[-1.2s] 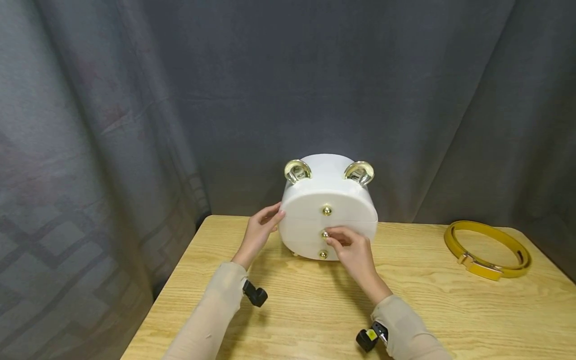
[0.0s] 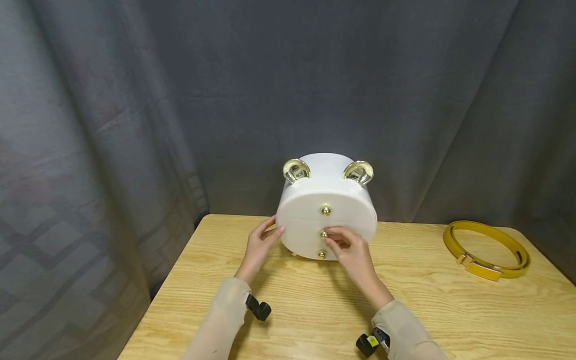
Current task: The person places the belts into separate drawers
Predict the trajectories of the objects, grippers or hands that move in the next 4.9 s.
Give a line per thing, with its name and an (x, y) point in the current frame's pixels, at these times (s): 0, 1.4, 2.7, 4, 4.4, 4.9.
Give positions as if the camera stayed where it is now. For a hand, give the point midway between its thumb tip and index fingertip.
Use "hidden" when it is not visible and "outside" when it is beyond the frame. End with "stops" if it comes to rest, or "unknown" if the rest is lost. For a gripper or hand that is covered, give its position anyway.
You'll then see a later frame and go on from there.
white curved drawer with gold knob: (322, 251) (322, 250) (324, 250) (324, 258) (325, 262) (326, 265)
right hand: (328, 239) (328, 257) (323, 261) (324, 275) (325, 281) (326, 289)

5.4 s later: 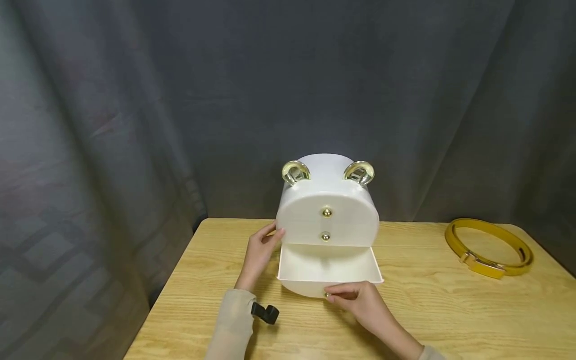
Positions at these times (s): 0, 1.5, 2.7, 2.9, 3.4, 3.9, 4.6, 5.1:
right hand: (329, 300) (342, 308) (431, 295) (446, 289) (476, 276) (485, 266) (486, 254) (483, 253)

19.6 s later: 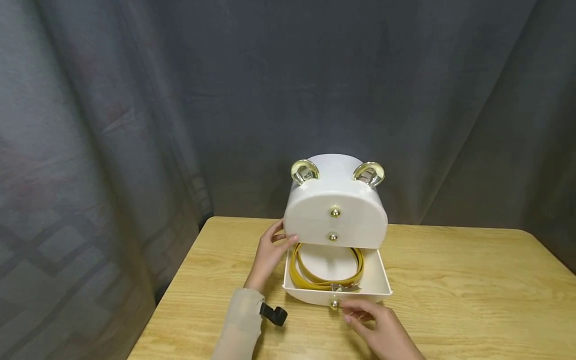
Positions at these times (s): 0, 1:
right hand: (344, 315) (334, 309)

